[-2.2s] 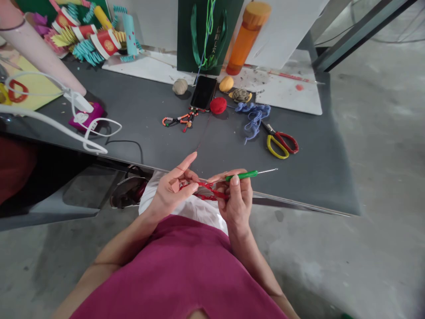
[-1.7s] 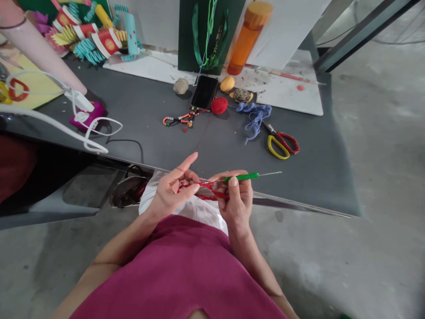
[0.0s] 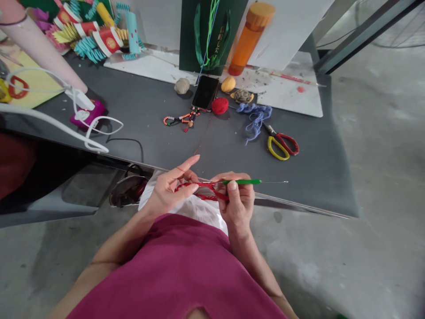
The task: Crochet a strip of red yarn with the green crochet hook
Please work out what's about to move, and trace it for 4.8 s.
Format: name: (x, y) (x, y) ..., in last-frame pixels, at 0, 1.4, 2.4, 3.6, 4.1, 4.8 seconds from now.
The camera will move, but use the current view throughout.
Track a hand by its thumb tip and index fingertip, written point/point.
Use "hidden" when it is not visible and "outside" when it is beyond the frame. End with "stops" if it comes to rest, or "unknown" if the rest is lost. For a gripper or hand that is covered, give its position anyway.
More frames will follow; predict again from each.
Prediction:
green crochet hook: (241, 182) (243, 187) (234, 211) (239, 181) (229, 187) (240, 182)
red crocheted yarn strip: (211, 190) (210, 190) (202, 188) (205, 194) stops
right hand: (230, 179)/(223, 183) (226, 184)/(222, 185) (214, 197)/(206, 193) (229, 180)/(223, 181) (213, 185)/(208, 183) (229, 179)/(223, 179)

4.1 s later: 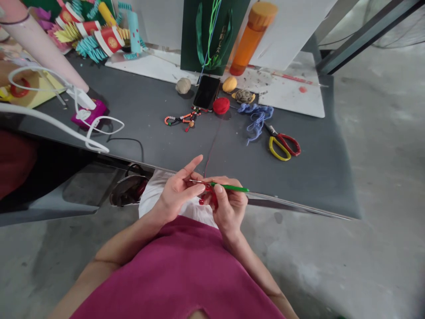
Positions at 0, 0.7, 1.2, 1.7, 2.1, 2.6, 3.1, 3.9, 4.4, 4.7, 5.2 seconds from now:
green crochet hook: (230, 187) (241, 182) (226, 190) (235, 184) (235, 177) (232, 175) (227, 178) (221, 179) (216, 187) (213, 187) (213, 184)
red crocheted yarn strip: (210, 194) (207, 193) (207, 195) (207, 192) (204, 195) (206, 194) (207, 192) (205, 188) (199, 193) (199, 190) (199, 189)
left hand: (206, 187)/(204, 157) (205, 185)/(204, 163) (205, 184)/(205, 162) (203, 185)/(202, 162) (200, 189)/(208, 170) (203, 191)/(208, 169) (207, 188)/(207, 168) (201, 181)/(195, 151) (200, 178)/(198, 147) (195, 175)/(192, 150) (196, 174)/(192, 151)
right hand: (214, 185)/(209, 183) (229, 180)/(224, 179) (210, 186)/(206, 183) (221, 180)/(216, 180) (227, 175)/(221, 177) (225, 173)/(220, 176) (216, 177)/(212, 177) (209, 178)/(205, 177) (201, 186)/(192, 197) (201, 185)/(196, 192) (204, 186)/(199, 194)

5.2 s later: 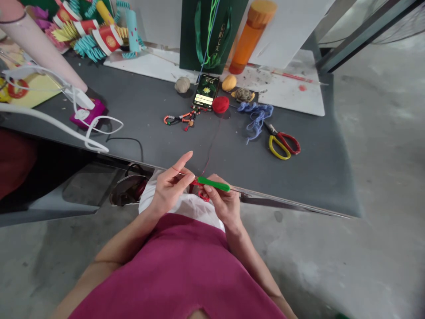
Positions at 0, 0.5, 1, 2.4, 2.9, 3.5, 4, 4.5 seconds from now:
left hand: (195, 174)/(192, 151) (196, 172)/(196, 157) (197, 172)/(197, 157) (199, 173)/(196, 154) (201, 174)/(196, 154) stops
right hand: (204, 185)/(199, 194) (204, 185)/(201, 196) (205, 184)/(201, 186) (207, 186)/(206, 186) (206, 188)/(206, 188) (203, 188)/(206, 188) (201, 189)/(204, 190) (200, 189)/(202, 189)

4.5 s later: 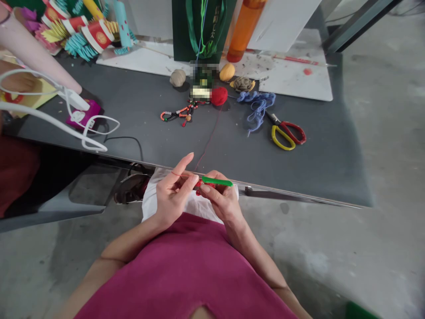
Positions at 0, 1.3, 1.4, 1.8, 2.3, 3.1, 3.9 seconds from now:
green crochet hook: (216, 182) (227, 179) (227, 178) (226, 182) (223, 188) (243, 177) (222, 192)
red crocheted yarn strip: (199, 185) (206, 185) (206, 185) (206, 184) (205, 189) (208, 189) (205, 187)
left hand: (198, 175)/(196, 153) (206, 181)/(204, 154) (205, 180)/(203, 155) (202, 177)/(194, 146) (204, 178)/(196, 148) (204, 180)/(205, 159) (203, 178)/(198, 154)
right hand: (199, 186)/(202, 186) (214, 177)/(213, 175) (215, 176)/(214, 172) (213, 179)/(211, 178) (209, 183)/(209, 182) (230, 174)/(227, 176) (208, 185)/(207, 182)

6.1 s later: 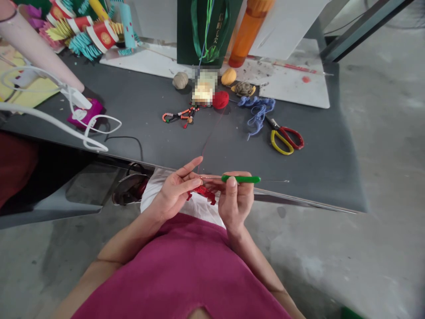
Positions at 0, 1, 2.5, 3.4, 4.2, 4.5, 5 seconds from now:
green crochet hook: (241, 179) (234, 183) (240, 174) (223, 201) (228, 181) (222, 194) (241, 180)
left hand: (203, 180)/(202, 160) (203, 180)/(203, 161) (205, 186)/(204, 159) (205, 182)/(202, 159) (209, 187)/(211, 164) (205, 181)/(202, 155) (202, 181)/(205, 161)
right hand: (228, 177)/(224, 177) (218, 180)/(217, 179) (232, 174)/(227, 177) (206, 190)/(203, 185) (218, 180)/(215, 180) (207, 186)/(206, 183) (230, 176)/(226, 178)

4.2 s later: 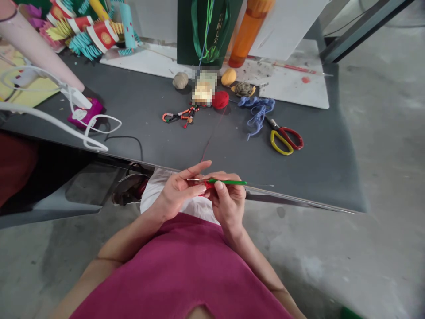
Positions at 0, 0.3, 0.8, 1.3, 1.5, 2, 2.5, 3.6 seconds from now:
green crochet hook: (228, 182) (222, 194) (241, 180) (229, 183) (220, 196) (237, 177) (227, 174) (234, 173)
left hand: (209, 187)/(211, 164) (205, 181)/(202, 155) (203, 181)/(205, 161) (207, 183)/(207, 163) (203, 177)/(202, 158) (202, 183)/(205, 164) (208, 185)/(210, 168) (201, 188)/(204, 174)
right hand: (218, 181)/(215, 180) (208, 186)/(206, 183) (230, 176)/(226, 179) (215, 180)/(212, 180) (205, 186)/(202, 183) (230, 174)/(223, 176) (220, 172)/(215, 175) (231, 172)/(224, 174)

